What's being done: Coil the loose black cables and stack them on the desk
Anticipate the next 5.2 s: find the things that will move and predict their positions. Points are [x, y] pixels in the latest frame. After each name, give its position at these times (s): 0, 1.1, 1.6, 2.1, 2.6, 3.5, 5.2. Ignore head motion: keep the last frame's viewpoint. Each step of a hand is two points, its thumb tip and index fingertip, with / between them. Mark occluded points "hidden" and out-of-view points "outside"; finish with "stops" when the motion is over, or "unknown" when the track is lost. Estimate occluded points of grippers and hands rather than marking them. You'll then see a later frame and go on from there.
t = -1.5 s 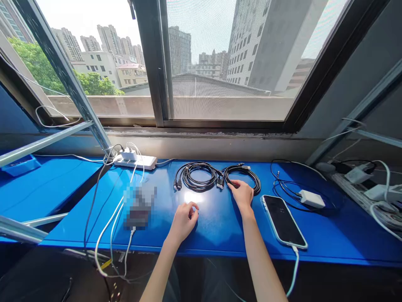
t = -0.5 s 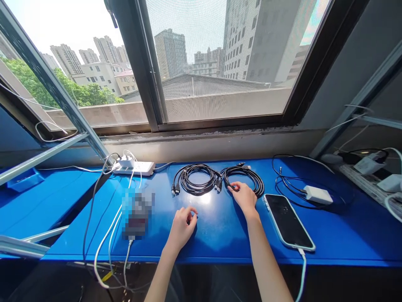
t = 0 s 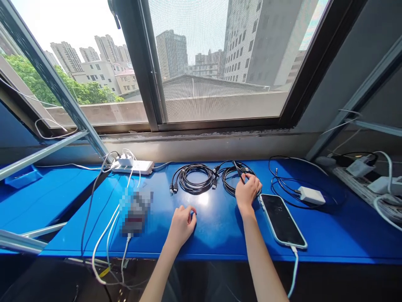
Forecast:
black HDMI cable: [240, 180] [283, 201] [201, 244] [203, 235] [202, 243] [198, 239] [197, 238]
left hand: [193, 214]/[197, 217] [214, 218]/[231, 219] [187, 233]/[199, 235] [166, 239]/[180, 238] [181, 255]/[182, 248] [175, 248]/[181, 244] [179, 211]/[175, 235]
right hand: [242, 174]/[240, 174] [293, 239]/[280, 197] [192, 284]/[178, 255] [232, 241]/[231, 241] [195, 270]/[187, 253] [180, 293]/[185, 274] [203, 240]/[201, 211]

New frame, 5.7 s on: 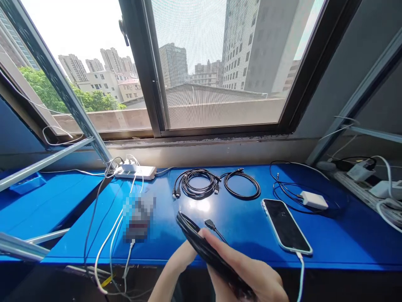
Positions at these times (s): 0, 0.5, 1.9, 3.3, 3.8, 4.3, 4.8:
black HDMI cable: [207, 232] [212, 222] [215, 237] [206, 253] [213, 250] [218, 232] [208, 189]

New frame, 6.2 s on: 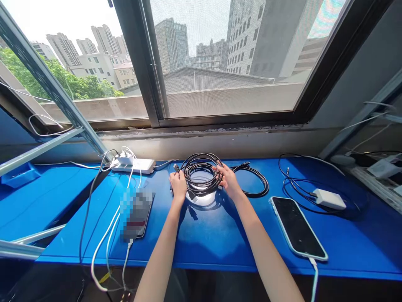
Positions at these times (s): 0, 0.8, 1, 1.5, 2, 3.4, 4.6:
left hand: [180, 171]/[185, 177] [183, 173]/[186, 176] [181, 174]/[184, 178] [189, 172]/[194, 172] [211, 179]/[210, 181] [205, 179]/[204, 191] [206, 179]/[206, 192]
right hand: [215, 165]/[213, 160] [217, 167]/[215, 166] [217, 168]/[215, 167] [225, 164]/[222, 165] [222, 166]/[221, 167] [227, 179]/[230, 176] [227, 178]/[227, 183]

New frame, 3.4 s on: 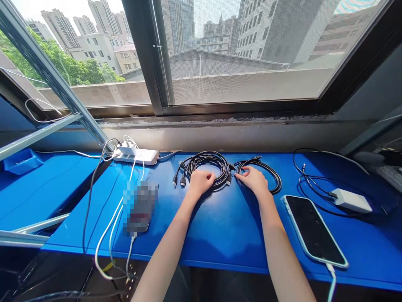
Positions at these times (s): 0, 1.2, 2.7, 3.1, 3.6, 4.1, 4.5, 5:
black HDMI cable: [259, 176] [260, 176] [267, 168] [276, 138] [255, 165] [226, 148] [231, 152] [243, 152]
left hand: [212, 173]/[210, 186] [212, 173]/[211, 186] [211, 170]/[211, 182] [212, 168]/[213, 178] [190, 153]/[204, 160] [254, 117]/[246, 146] [222, 115]/[236, 130] [221, 108]/[242, 130]
right hand: [235, 174]/[238, 170] [235, 173]/[234, 178] [252, 158]/[248, 161] [279, 122]/[280, 113] [245, 129]/[240, 122] [259, 104]/[228, 130] [240, 147]/[244, 123] [254, 127]/[248, 117]

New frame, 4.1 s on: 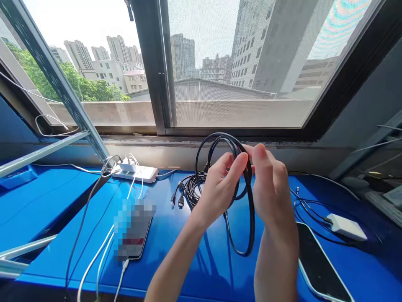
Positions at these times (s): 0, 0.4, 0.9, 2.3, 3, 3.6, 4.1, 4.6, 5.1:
black HDMI cable: [226, 176] [230, 178] [240, 180] [229, 162] [206, 172] [227, 170] [236, 163] [234, 170] [260, 170]
left hand: [248, 152]/[243, 173] [222, 143]/[234, 157] [221, 138]/[239, 158] [140, 130]/[151, 126] [121, 143]/[119, 132] unknown
right hand: [251, 146]/[227, 159] [237, 173]/[240, 151] [249, 159]/[244, 148] [266, 146]/[256, 149] [281, 177]/[263, 180] [263, 149]/[257, 164] [266, 139]/[267, 129] [239, 162]/[234, 140] [286, 153]/[295, 140]

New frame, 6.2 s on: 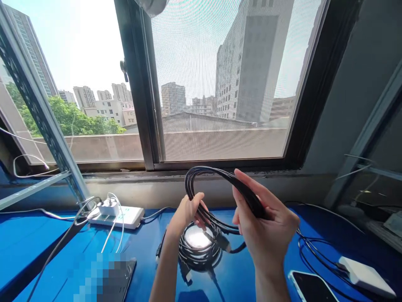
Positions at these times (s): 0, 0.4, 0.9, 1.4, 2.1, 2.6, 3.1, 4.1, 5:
black HDMI cable: [223, 204] [223, 210] [229, 191] [215, 203] [216, 203] [218, 201] [217, 201] [216, 207] [206, 204]
right hand: [234, 186]/[232, 172] [235, 201]/[229, 188] [246, 188]/[250, 177] [217, 187]/[219, 167] [228, 180]/[220, 176] [230, 179]/[222, 174] [226, 179]/[224, 164] [216, 184]/[216, 187] [218, 177]/[218, 175]

